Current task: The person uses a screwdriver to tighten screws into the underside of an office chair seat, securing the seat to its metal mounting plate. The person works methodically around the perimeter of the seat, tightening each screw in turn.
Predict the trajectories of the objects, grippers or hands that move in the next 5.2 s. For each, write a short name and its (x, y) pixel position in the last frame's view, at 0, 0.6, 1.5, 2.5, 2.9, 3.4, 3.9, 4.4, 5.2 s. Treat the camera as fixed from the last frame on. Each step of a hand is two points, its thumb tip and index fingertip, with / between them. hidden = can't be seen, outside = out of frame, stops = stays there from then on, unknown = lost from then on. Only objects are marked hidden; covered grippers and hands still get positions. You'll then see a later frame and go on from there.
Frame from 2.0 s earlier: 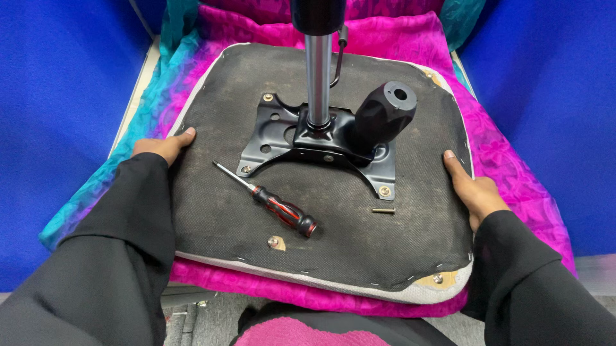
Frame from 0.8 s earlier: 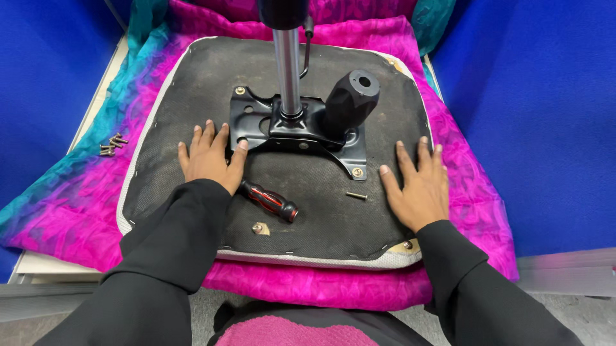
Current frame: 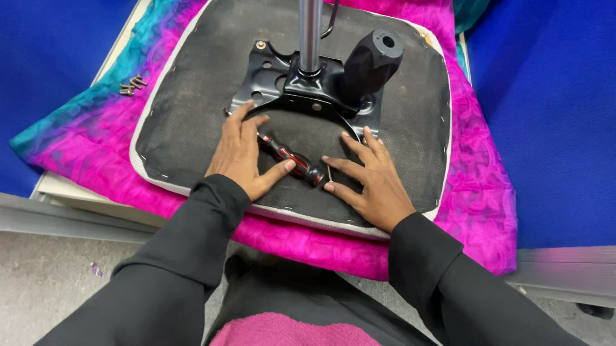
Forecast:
red and black screwdriver: (279, 151) (283, 159) (477, 150) (423, 99) (413, 99) (412, 95) (411, 96) (443, 98) (503, 195)
long metal screw: (329, 174) (343, 161) (345, 163) (323, 129) stops
left hand: (290, 165)/(260, 118) (294, 169)/(273, 150) (354, 173)/(351, 152) (346, 141)/(313, 88) (346, 140)/(314, 86) (345, 137)/(315, 83) (343, 137)/(315, 83) (343, 137)/(315, 82) (384, 236)/(401, 207)
right hand: (327, 189)/(325, 162) (348, 168)/(345, 152) (500, 131)/(493, 137) (439, 54)/(446, 56) (466, 19)/(438, 62) (456, 10)/(436, 48) outside/(439, 49) (535, 12)/(499, 67) (593, 166)/(571, 201)

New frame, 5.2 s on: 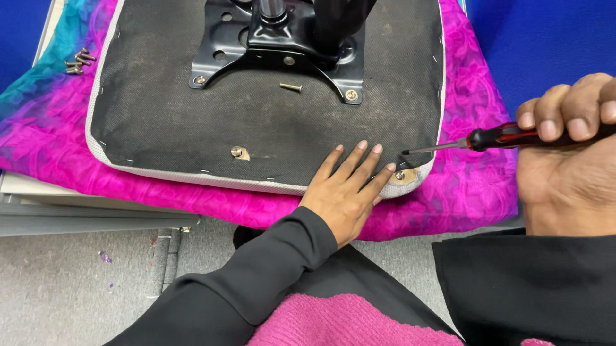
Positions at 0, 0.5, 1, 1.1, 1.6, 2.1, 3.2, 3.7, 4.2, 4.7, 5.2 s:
red and black screwdriver: (506, 136) (496, 151) (496, 167) (494, 169) (490, 165) (473, 167) (459, 152) (478, 150) (450, 169) (476, 145) (474, 152)
round-headed metal screw: (399, 175) (400, 175) (401, 176) (401, 176) (399, 172) (396, 167) (393, 166) (392, 166) (391, 168) (394, 164) (394, 174)
left hand: (375, 198)/(391, 164) (379, 201)/(405, 165) (387, 191)/(391, 162) (387, 192)/(389, 160) (389, 187)/(389, 151) (386, 186)/(387, 150) (383, 186)/(385, 150) (386, 185)/(385, 150) (387, 187)/(386, 152) (388, 185)/(387, 150) (392, 191)/(386, 154)
right hand: outside/(587, 136) (589, 116)/(583, 161) (596, 132)/(588, 181) (601, 136)/(588, 185) (599, 128)/(579, 184) (581, 130)/(557, 181) (571, 103)/(551, 157) (598, 115)/(539, 146) (560, 131)/(522, 179) (592, 72)/(538, 140) outside/(514, 151)

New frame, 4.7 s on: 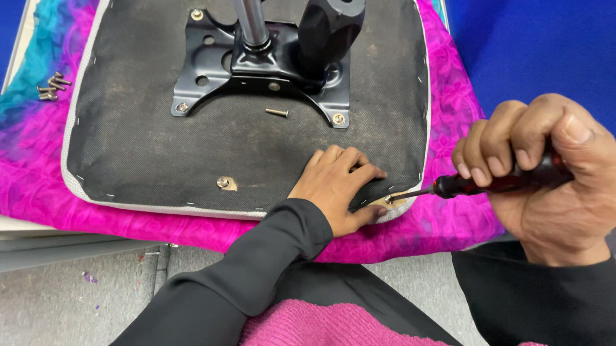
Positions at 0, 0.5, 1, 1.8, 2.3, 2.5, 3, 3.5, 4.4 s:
round-headed metal screw: (390, 199) (391, 211) (392, 214) (395, 214) (396, 216) (396, 215) (396, 216) (398, 219) (402, 221)
left hand: (384, 214)/(381, 178) (388, 219)/(380, 182) (386, 219)/(381, 183) (386, 217)/(380, 185) (387, 215)/(380, 185) (387, 213)/(380, 185) (385, 212)/(379, 184) (384, 211)/(379, 185) (382, 201)/(379, 186)
right hand: (583, 120)/(533, 180) outside/(510, 191) outside/(503, 156) (568, 124)/(508, 161) (568, 124)/(519, 144) (567, 115)/(519, 133) (571, 129)/(512, 157) (579, 131)/(499, 166) (582, 128)/(498, 164)

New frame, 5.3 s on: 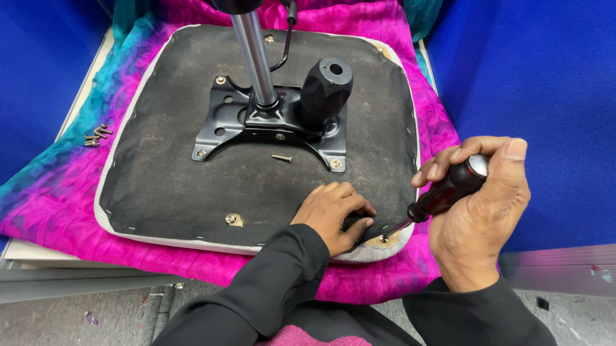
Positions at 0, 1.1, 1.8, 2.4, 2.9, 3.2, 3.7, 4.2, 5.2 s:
red and black screwdriver: (434, 200) (447, 206) (455, 205) (425, 195) (407, 189) (401, 189) (426, 191) (421, 192) (417, 190)
round-headed metal screw: (383, 238) (398, 239) (395, 237) (375, 228) (363, 227) (366, 224) (378, 234) stops
left hand: (370, 224)/(369, 213) (369, 222)/(367, 214) (367, 219)/(362, 213) (359, 216)/(355, 214) (355, 216)/(351, 214) (357, 214)/(352, 212) (358, 216)/(354, 214) (356, 221)/(357, 213) (353, 222)/(354, 211)
right hand: (525, 153)/(464, 168) (519, 165)/(467, 169) (543, 161)/(489, 171) (518, 167)/(457, 164) (496, 150)/(440, 152) (445, 146)/(421, 158) (496, 134)/(444, 145) (488, 137)/(449, 145) (463, 142)/(441, 133)

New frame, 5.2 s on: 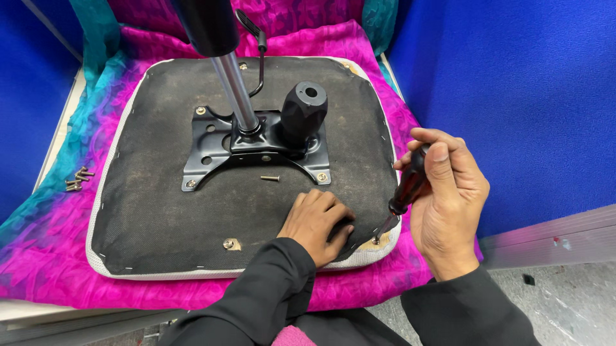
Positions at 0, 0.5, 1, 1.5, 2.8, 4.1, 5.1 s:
right hand: (439, 147)/(419, 140) (454, 146)/(431, 154) (419, 153)/(417, 144) (465, 147)/(449, 144) (458, 152)/(443, 154) (451, 144)/(437, 139) (445, 149)/(432, 141)

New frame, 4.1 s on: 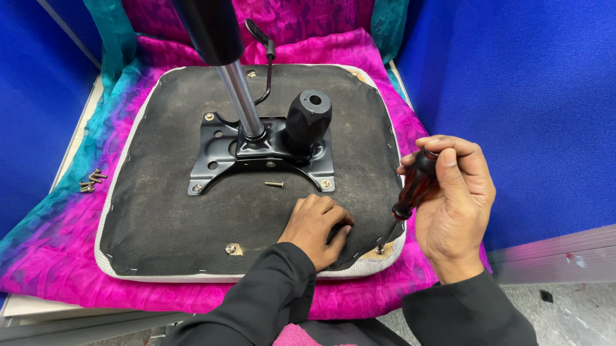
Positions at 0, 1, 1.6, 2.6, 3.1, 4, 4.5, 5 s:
round-headed metal screw: (379, 250) (378, 247) (376, 246) (371, 236) stops
left hand: (346, 230)/(347, 222) (346, 229)/(346, 222) (328, 236)/(325, 213) (326, 230)/(322, 212) (333, 277)/(345, 223) (329, 281)/(344, 231) stops
right hand: (449, 151)/(436, 146) (443, 157)/(430, 148) (456, 157)/(441, 153) (454, 159)/(447, 162) (430, 168)/(436, 164) (436, 163)/(430, 160) (446, 157)/(438, 171) (440, 152)/(424, 150)

